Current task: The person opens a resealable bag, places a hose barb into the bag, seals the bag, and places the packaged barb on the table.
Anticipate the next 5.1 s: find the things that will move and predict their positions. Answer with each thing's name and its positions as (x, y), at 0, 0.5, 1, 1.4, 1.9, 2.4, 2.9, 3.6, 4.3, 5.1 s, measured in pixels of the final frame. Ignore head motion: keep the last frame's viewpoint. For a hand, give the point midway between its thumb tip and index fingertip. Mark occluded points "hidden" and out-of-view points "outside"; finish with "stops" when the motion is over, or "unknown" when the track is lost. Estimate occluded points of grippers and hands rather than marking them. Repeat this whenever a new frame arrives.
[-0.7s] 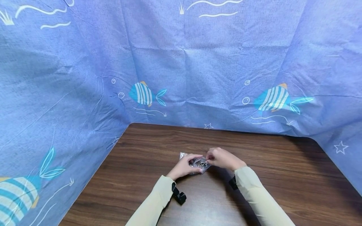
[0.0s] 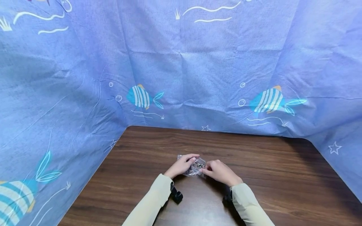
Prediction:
clear resealable bag with metal hose barbs: (195, 167) (196, 167) (196, 168) (194, 168) (196, 167) (202, 163) (205, 159) stops
left hand: (198, 159) (200, 160) (201, 162) (198, 157) (197, 154) (198, 150) (199, 148) (196, 147) (196, 148) (198, 150)
right hand: (204, 174) (201, 178) (202, 176) (203, 173) (210, 160) (216, 153) (219, 151) (218, 152) (217, 152) (214, 153)

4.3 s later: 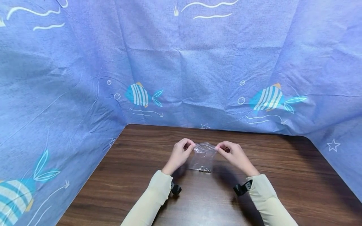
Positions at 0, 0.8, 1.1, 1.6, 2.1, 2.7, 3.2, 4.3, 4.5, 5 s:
clear resealable bag with metal hose barbs: (203, 158) (202, 159) (202, 159) (202, 160) (202, 160) (202, 161) (203, 161) (203, 157) (204, 158) (209, 170)
left hand: (195, 147) (198, 149) (198, 148) (200, 149) (200, 150) (202, 152) (202, 152) (198, 146) (199, 149) (200, 157)
right hand: (217, 150) (213, 152) (213, 151) (211, 153) (211, 153) (208, 153) (208, 153) (215, 147) (217, 149) (218, 158)

